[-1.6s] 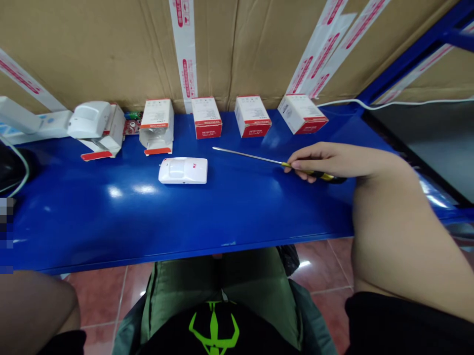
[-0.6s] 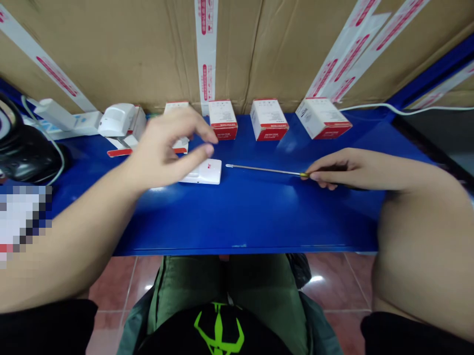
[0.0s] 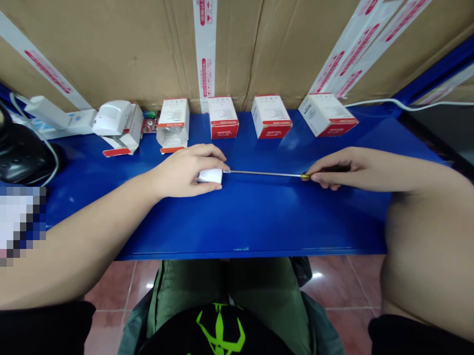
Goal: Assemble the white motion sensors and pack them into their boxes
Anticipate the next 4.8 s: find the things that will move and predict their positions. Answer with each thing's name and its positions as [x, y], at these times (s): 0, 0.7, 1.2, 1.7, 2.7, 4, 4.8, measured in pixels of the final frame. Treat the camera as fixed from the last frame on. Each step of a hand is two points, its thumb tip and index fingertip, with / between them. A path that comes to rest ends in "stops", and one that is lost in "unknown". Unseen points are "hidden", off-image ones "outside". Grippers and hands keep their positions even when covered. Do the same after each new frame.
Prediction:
long screwdriver with yellow and black handle: [302, 176] [303, 176] [302, 175] [305, 180] [302, 167] [296, 169] [302, 169]
left hand: [222, 186]/[229, 173] [223, 187]/[230, 171] [223, 186]/[229, 172] [224, 189]/[230, 174] [223, 183]/[227, 169] [222, 182]/[227, 169] [225, 170]/[224, 171]
right hand: [304, 183]/[303, 185] [304, 182]/[305, 185] [307, 180]/[306, 185] [308, 180]/[322, 197] [297, 172]/[309, 176] [292, 173]/[294, 178] [294, 175]/[306, 175]

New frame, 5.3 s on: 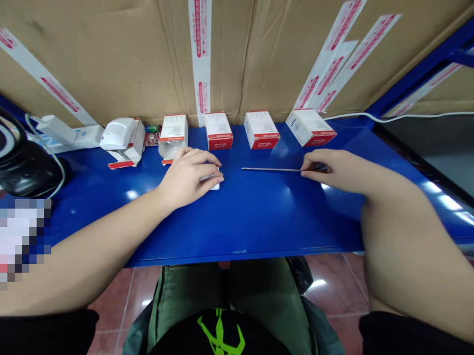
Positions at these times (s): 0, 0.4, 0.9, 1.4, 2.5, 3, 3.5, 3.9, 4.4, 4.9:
long screwdriver with yellow and black handle: [302, 171] [309, 171] [309, 171] [309, 171] [308, 171] [376, 151] [307, 137] [234, 123] [230, 124] [219, 121]
white motion sensor front cover: [209, 180] [209, 171] [203, 178] [210, 178] [194, 173] hidden hidden hidden hidden hidden
white motion sensor back plate: hidden hidden hidden [212, 188] [225, 196] [225, 196] [231, 195] stops
left hand: [222, 177]/[219, 180] [225, 181]/[219, 184] [220, 191]/[218, 173] [219, 192]/[224, 173] [206, 175]/[204, 169] [213, 214]/[224, 186] [221, 209]/[227, 188] [224, 210]/[221, 191] stops
right hand: [296, 174]/[306, 176] [239, 182]/[235, 183] [233, 178]/[231, 183] [226, 194]/[221, 168] [311, 173]/[310, 160] [426, 145]/[402, 140] unknown

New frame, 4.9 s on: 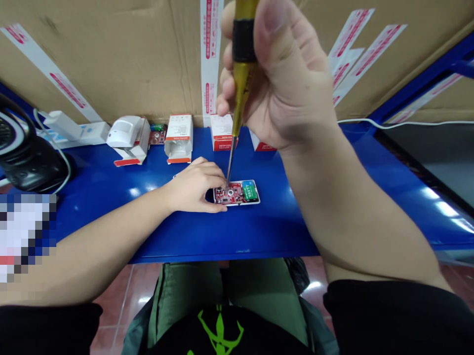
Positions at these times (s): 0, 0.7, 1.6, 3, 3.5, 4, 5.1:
long screwdriver with yellow and black handle: [237, 123] [232, 131] [236, 118] [248, 135] [263, 115] [273, 118] [283, 142]
left hand: [228, 210]/[225, 193] [228, 212]/[226, 196] [226, 211]/[226, 197] [226, 212]/[226, 196] [226, 213]/[225, 196] [226, 213]/[226, 195] [225, 172]/[229, 173]
right hand: outside/[240, 36] [200, 32]/[218, 29] [236, 18]/[206, 49] [233, 30]/[260, 42] unknown

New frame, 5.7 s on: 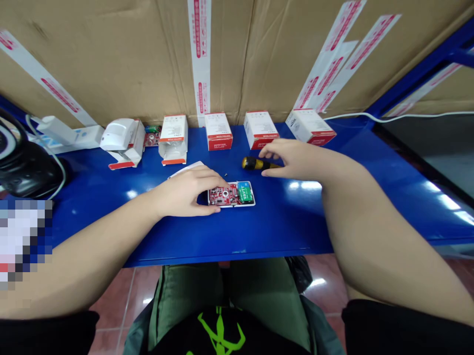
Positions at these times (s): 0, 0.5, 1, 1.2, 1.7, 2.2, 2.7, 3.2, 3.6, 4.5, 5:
long screwdriver with yellow and black handle: [276, 166] [297, 168] stops
white motion sensor front cover: [188, 168] [188, 168] [188, 168] [188, 168] [188, 168] [188, 168] [190, 176] stops
white motion sensor back plate: [231, 195] [230, 198] [230, 201] [228, 202] [221, 197] [223, 201] stops
red circuit board with green module: [231, 194] [230, 196] [228, 191] [225, 191] [227, 186] [240, 159] [223, 161] stops
left hand: [222, 210]/[230, 192] [219, 209]/[226, 194] [219, 211]/[227, 189] [218, 210]/[223, 188] [211, 208]/[218, 181] [209, 217]/[220, 180] [201, 186]/[200, 168] [190, 190]/[195, 165] [185, 188]/[192, 165] [193, 188]/[198, 165] [193, 193]/[199, 169]
right hand: [259, 172]/[258, 165] [245, 203]/[235, 193] [242, 196]/[229, 191] [233, 204]/[225, 194] [238, 188]/[234, 194] [242, 161]/[242, 164] [227, 167]/[223, 163] [226, 171]/[229, 164] [240, 174]/[233, 176] [231, 177]/[229, 184] [225, 184]/[224, 191]

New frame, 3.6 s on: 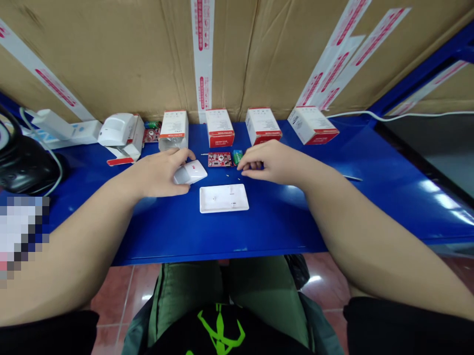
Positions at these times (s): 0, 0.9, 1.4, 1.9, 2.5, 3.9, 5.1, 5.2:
white motion sensor front cover: [188, 173] [188, 174] [188, 174] [190, 173] [193, 159] [213, 179] [192, 131] [180, 120]
white motion sensor back plate: [224, 198] [224, 198] [224, 198] [224, 198] [221, 183] [216, 190] [197, 142] [185, 130]
left hand: [185, 185]/[192, 162] [193, 185]/[199, 162] [194, 190]/[200, 166] [190, 187]/[197, 163] [194, 174]/[201, 150] [210, 192]/[221, 171] [183, 158]/[184, 135] [178, 147]/[173, 125]
right hand: [242, 171]/[234, 173] [232, 175]/[230, 182] [226, 181]/[225, 189] [206, 204]/[205, 204] [232, 196]/[215, 172] [224, 196]/[213, 165] [230, 158]/[227, 152] [228, 161]/[225, 156]

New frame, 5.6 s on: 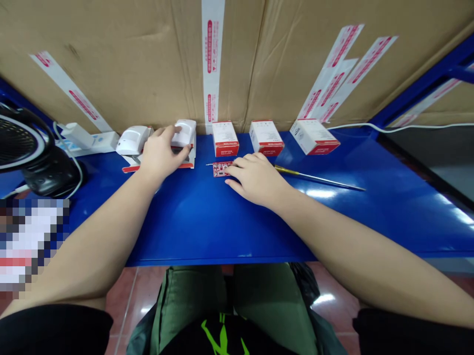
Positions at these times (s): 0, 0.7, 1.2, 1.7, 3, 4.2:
red circuit board with green module: [224, 170] [201, 179] [203, 156] [202, 141] [203, 135] [203, 135]
left hand: [188, 146]/[181, 133] [185, 149]/[184, 132] [184, 150]/[185, 131] [183, 150]/[184, 130] [212, 153]/[222, 147] [217, 163]/[223, 148]
right hand: [226, 179]/[224, 177] [200, 193]/[198, 180] [207, 162]/[197, 147] [206, 143]/[197, 130] [232, 162]/[222, 154] [228, 154]/[224, 157]

